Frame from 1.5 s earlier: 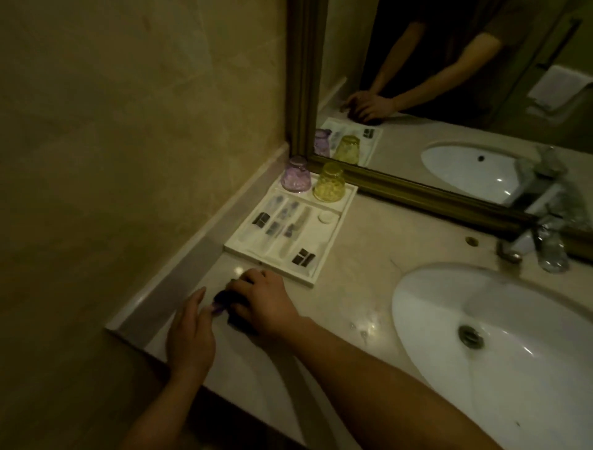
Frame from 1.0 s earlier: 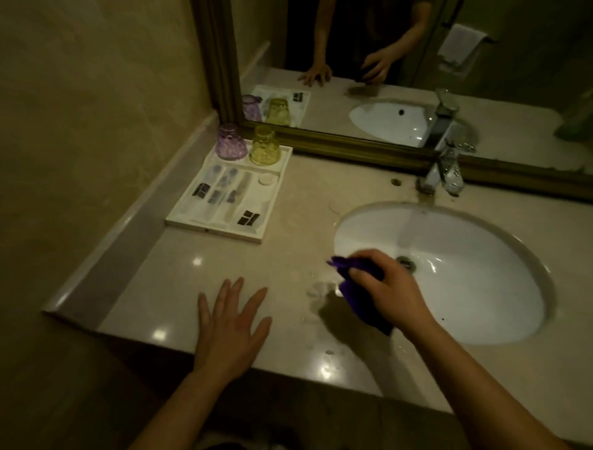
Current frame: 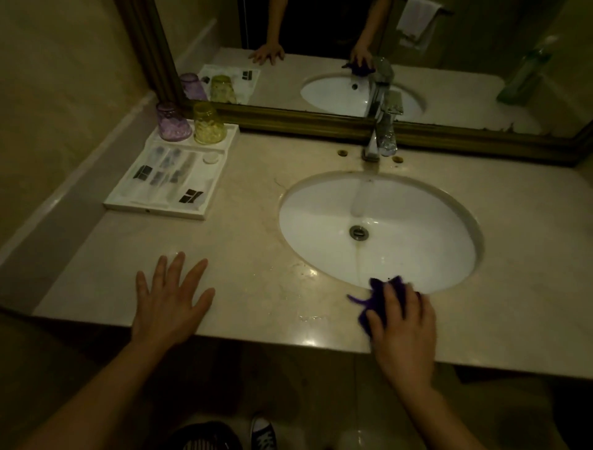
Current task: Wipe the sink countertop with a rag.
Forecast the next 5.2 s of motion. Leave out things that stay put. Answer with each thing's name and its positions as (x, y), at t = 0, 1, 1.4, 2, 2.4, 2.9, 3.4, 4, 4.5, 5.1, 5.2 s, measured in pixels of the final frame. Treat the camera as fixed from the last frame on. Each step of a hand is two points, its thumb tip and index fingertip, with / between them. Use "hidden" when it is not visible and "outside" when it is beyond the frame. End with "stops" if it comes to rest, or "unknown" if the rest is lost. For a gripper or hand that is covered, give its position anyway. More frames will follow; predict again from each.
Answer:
purple rag: (385, 304) (346, 319) (302, 320) (282, 329) (276, 323) (271, 272) (257, 252) (242, 210) (222, 219) (261, 247) (274, 255)
left hand: (208, 289)/(200, 259) (207, 289)/(199, 261) (207, 289)/(199, 260) (207, 290)/(200, 261) (207, 289)/(199, 259) (207, 289)/(198, 257) (196, 285)/(198, 259) (182, 276)/(187, 260) (181, 279)/(183, 262) (176, 278)/(171, 264) (177, 277)/(170, 262)
right hand: (375, 312)/(391, 292) (334, 347)/(338, 306) (293, 352)/(290, 317) (275, 358)/(269, 324) (280, 338)/(270, 315) (266, 276)/(269, 254) (253, 240)/(249, 233) (227, 224)/(231, 208) (206, 236)/(208, 227) (251, 265)/(248, 254) (263, 270)/(264, 258)

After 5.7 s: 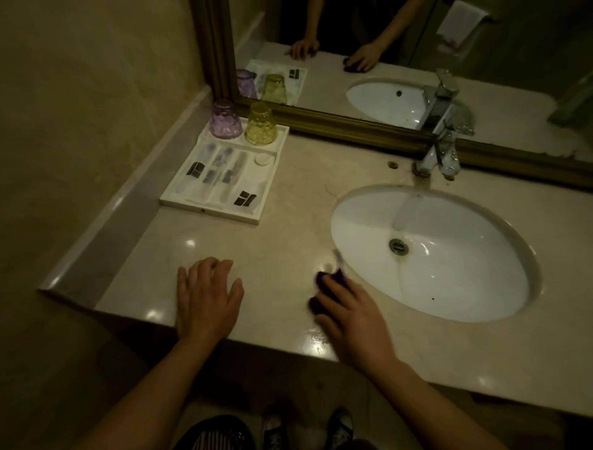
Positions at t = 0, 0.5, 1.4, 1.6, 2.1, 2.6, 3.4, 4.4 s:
purple rag: (328, 291) (369, 327) (311, 289) (374, 307) (321, 308) (450, 339) (325, 311) (476, 347)
left hand: (237, 281)/(228, 265) (249, 293)/(247, 269) (272, 294)/(268, 267) (273, 295)/(268, 269) (270, 294)/(266, 271) (270, 295)/(266, 272) (269, 293)/(265, 271) (221, 292)/(216, 269)
right hand: (319, 317)/(318, 299) (357, 352)/(357, 327) (302, 310)/(304, 289) (382, 295)/(377, 285) (289, 328)/(298, 296) (425, 344)/(438, 320) (296, 325)/(309, 292) (453, 344)/(471, 330)

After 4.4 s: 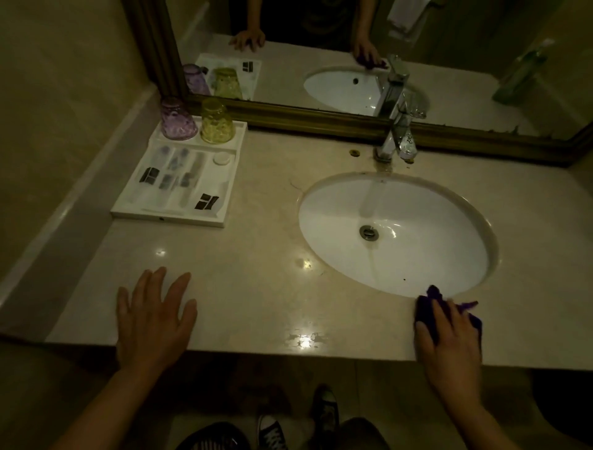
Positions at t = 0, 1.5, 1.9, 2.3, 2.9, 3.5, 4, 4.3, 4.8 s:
purple rag: (445, 321) (268, 271) (273, 218) (381, 317) (312, 295) (292, 325) (454, 328) (325, 315) (271, 210)
right hand: (425, 322)/(440, 306) (249, 288)/(246, 266) (251, 228)/(254, 208) (361, 329)/(364, 311) (309, 299)/(301, 279) (263, 352)/(266, 317) (439, 325)/(443, 315) (300, 329)/(299, 303) (247, 212)/(248, 197)

